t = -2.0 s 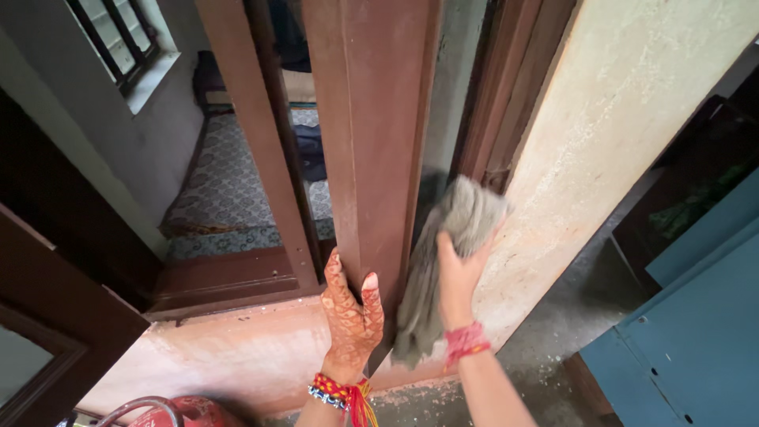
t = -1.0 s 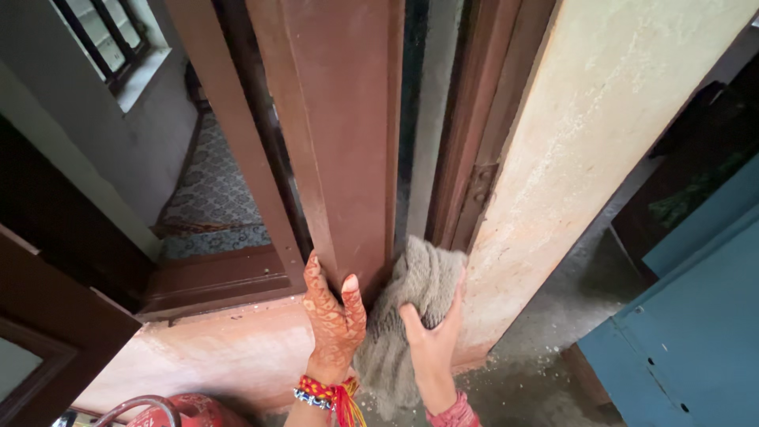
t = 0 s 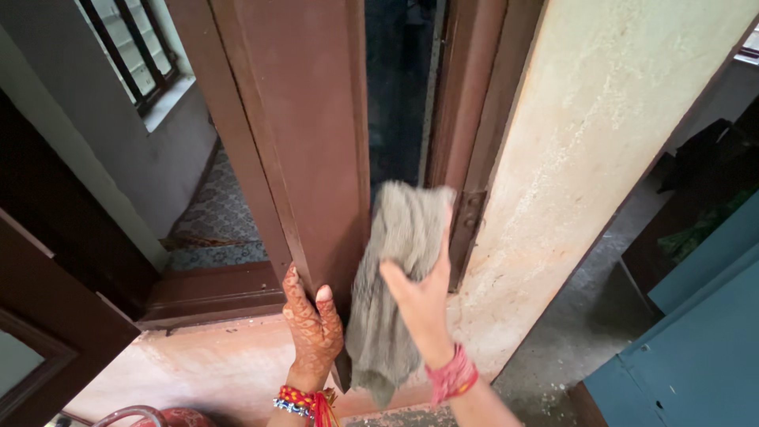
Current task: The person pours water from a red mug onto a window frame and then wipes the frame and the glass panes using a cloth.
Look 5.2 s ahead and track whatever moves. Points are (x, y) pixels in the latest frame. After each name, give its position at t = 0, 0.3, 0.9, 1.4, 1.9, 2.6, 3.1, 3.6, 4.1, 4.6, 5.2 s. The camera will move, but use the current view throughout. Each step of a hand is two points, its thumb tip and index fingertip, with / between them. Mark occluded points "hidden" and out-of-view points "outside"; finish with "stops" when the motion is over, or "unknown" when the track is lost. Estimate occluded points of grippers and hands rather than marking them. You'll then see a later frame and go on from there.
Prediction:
grey cleaning cloth: (401, 261) (394, 313) (389, 344) (390, 250) (373, 281) (368, 374) (372, 389) (377, 374) (412, 337) (437, 328) (444, 261)
brown wooden window shutter with glass pane: (382, 142) (381, 147) (383, 155) (382, 140) (385, 158) (386, 178) (387, 179) (386, 168) (382, 161) (385, 155) (390, 149)
right hand: (388, 261)/(438, 202) (385, 316)/(427, 272) (383, 352)/(423, 306) (378, 267)/(451, 185) (358, 305)/(412, 227) (356, 402)/(395, 340) (359, 397)/(391, 359) (385, 371)/(393, 338) (442, 306)/(437, 304) (457, 287)/(453, 286) (474, 213)/(456, 201)

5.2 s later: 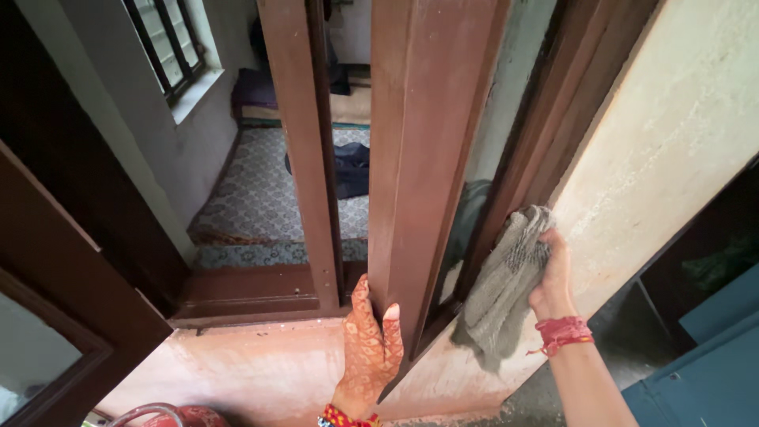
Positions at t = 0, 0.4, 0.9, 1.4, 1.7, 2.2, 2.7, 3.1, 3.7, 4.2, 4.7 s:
grey cleaning cloth: (504, 282) (493, 321) (520, 265) (575, 137) (551, 191) (549, 199) (599, 88) (542, 205) (588, 96) (573, 128) (536, 220)
brown wooden window shutter with glass pane: (474, 166) (479, 158) (479, 160) (480, 140) (481, 138) (481, 150) (484, 162) (489, 174) (497, 151) (485, 151) (496, 146)
left hand: (392, 307)/(368, 274) (390, 311)/(363, 277) (390, 311)/(367, 278) (389, 314)/(361, 282) (386, 310)/(358, 280) (390, 307)/(363, 276) (399, 295)/(375, 270) (408, 276)/(381, 251) (418, 231)/(382, 212) stops
right hand: (541, 235)/(520, 220) (527, 272)/(504, 264) (542, 225)/(582, 211) (568, 139)/(646, 116) (536, 192)/(600, 178) (538, 197)/(598, 172) (607, 77)/(690, 32) (538, 196)/(602, 166) (609, 72)/(701, 13) (588, 109)/(665, 68) (537, 205)/(597, 179)

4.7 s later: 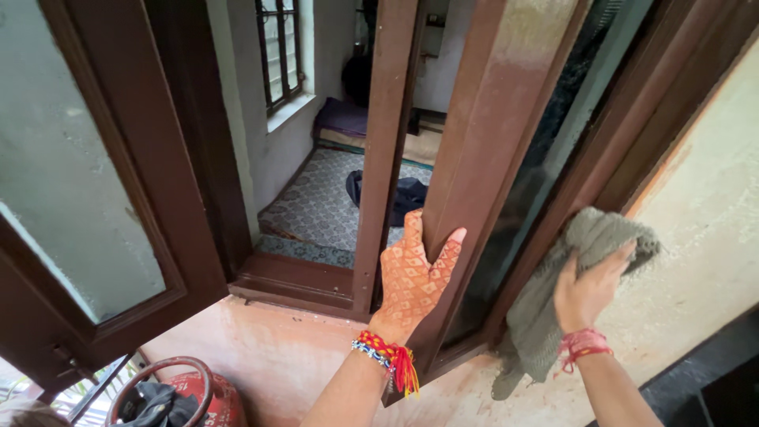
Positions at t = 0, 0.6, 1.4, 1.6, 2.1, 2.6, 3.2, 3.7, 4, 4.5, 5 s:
grey cleaning cloth: (569, 267) (638, 135) (514, 255) (555, 186) (626, 23) (577, 111) (633, 4) outside outside outside outside
brown wooden window shutter with glass pane: (534, 178) (528, 166) (532, 159) (527, 146) (563, 80) outside outside outside outside outside outside
left hand: (459, 233)/(434, 211) (455, 230)/(431, 211) (456, 229)/(431, 209) (454, 228)/(430, 207) (456, 218)/(435, 198) (496, 98)/(432, 55) outside outside outside outside outside
right hand: (573, 253)/(635, 240) (646, 137)/(745, 110) (508, 247)/(579, 219) (546, 174)/(637, 136) outside (568, 86)/(692, 25) (598, 15)/outside outside outside outside outside

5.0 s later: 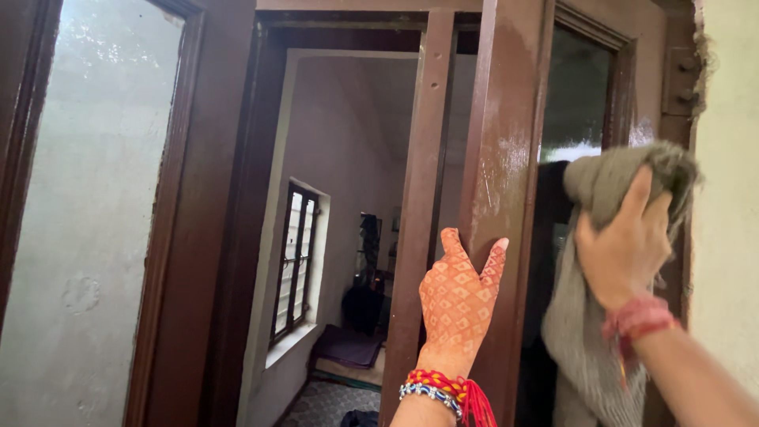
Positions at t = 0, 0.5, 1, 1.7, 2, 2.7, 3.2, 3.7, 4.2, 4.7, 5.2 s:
grey cleaning cloth: (605, 249) (573, 330) (579, 269) (567, 320) (569, 295) (553, 356) (575, 299) (563, 413) (574, 355) (560, 383) (545, 416)
brown wooden window shutter with glass pane: (557, 213) (558, 224) (533, 250) (536, 237) (529, 243) (542, 243) (534, 245) (541, 315) (528, 316) (540, 335) (542, 365)
left hand: (502, 243)/(452, 234) (490, 244)/(441, 232) (484, 242)/(439, 232) (483, 246)/(437, 235) (480, 253)/(437, 252) (476, 256)/(438, 266) (477, 253)/(437, 263) (477, 255)/(439, 263) (478, 254)/(437, 257) (471, 267)/(432, 273) (452, 353)/(427, 369)
right hand: (585, 211)/(649, 166) (557, 335)/(566, 295) (560, 219)/(614, 172) (552, 307)/(576, 262) (578, 236)/(635, 196) (552, 360)/(554, 338) (577, 258)/(638, 224) (549, 411)/(561, 398) (581, 319)/(640, 287) (537, 364)/(563, 318) (522, 387)/(568, 346)

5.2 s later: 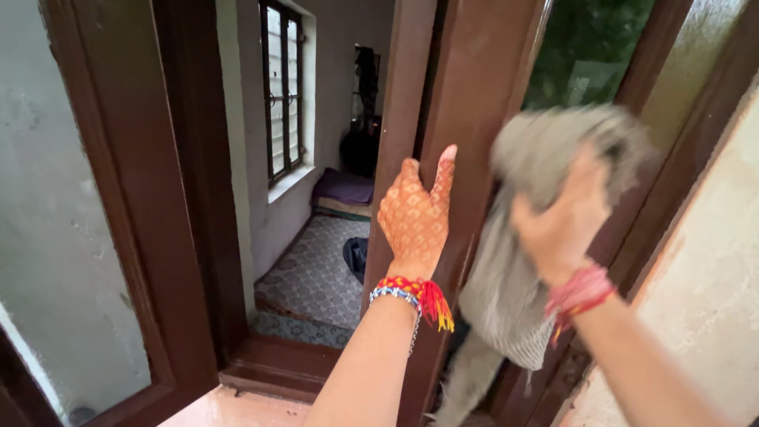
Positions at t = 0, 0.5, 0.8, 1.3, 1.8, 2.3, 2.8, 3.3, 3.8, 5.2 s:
grey cleaning cloth: (540, 219) (555, 260) (548, 260) (481, 359) (482, 346) (481, 408) (492, 356) (492, 378) (503, 370) (461, 417)
brown wooden window shutter with glass pane: (551, 166) (532, 210) (524, 223) (514, 241) (518, 251) (515, 258) (514, 257) (518, 254) (519, 252) (508, 289)
left hand: (452, 155)/(421, 177) (435, 227)/(406, 230) (431, 239)/(407, 244) (431, 240)/(403, 238) (430, 315)/(402, 312) (428, 314)/(403, 312) (429, 313)/(397, 305) (428, 316)/(397, 307) (429, 316)/(397, 306) (422, 386)/(402, 382)
right hand: (521, 196)/(585, 150) (552, 236)/(617, 206) (548, 230)/(621, 215) (480, 336)/(541, 333) (474, 329)/(535, 310) (478, 387)/(533, 399) (497, 336)/(535, 317) (507, 343)/(554, 334) (512, 336)/(562, 327) (440, 422)/(495, 419)

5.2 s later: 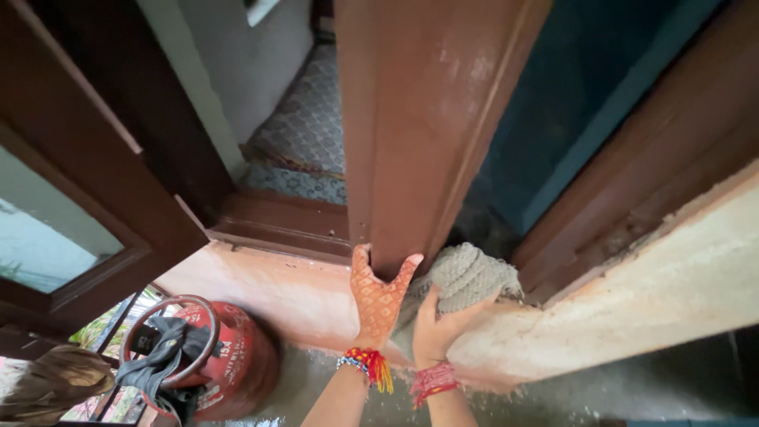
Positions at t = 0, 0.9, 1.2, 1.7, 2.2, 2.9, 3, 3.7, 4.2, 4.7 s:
grey cleaning cloth: (460, 282) (476, 294) (458, 298) (448, 297) (476, 298) (466, 281) (472, 269) (531, 184) (467, 269) (469, 287)
brown wooden window shutter with glass pane: (551, 130) (529, 141) (536, 144) (531, 158) (525, 157) (533, 147) (532, 142) (536, 107) (544, 117) (548, 115)
left hand: (413, 256)/(389, 249) (409, 268)/(391, 259) (410, 269)/(392, 259) (409, 271)/(392, 260) (407, 273)/(390, 261) (407, 275)/(390, 262) (405, 275)/(388, 262) (408, 221)/(388, 203) stops
right hand: (436, 286)/(500, 287) (479, 282)/(533, 300) (457, 286)/(512, 305) (437, 290)/(489, 303) (481, 286)/(533, 299) (461, 264)/(526, 275) (467, 253)/(539, 262) (506, 180)/(605, 179) (446, 271)/(507, 267) (456, 286)/(516, 280)

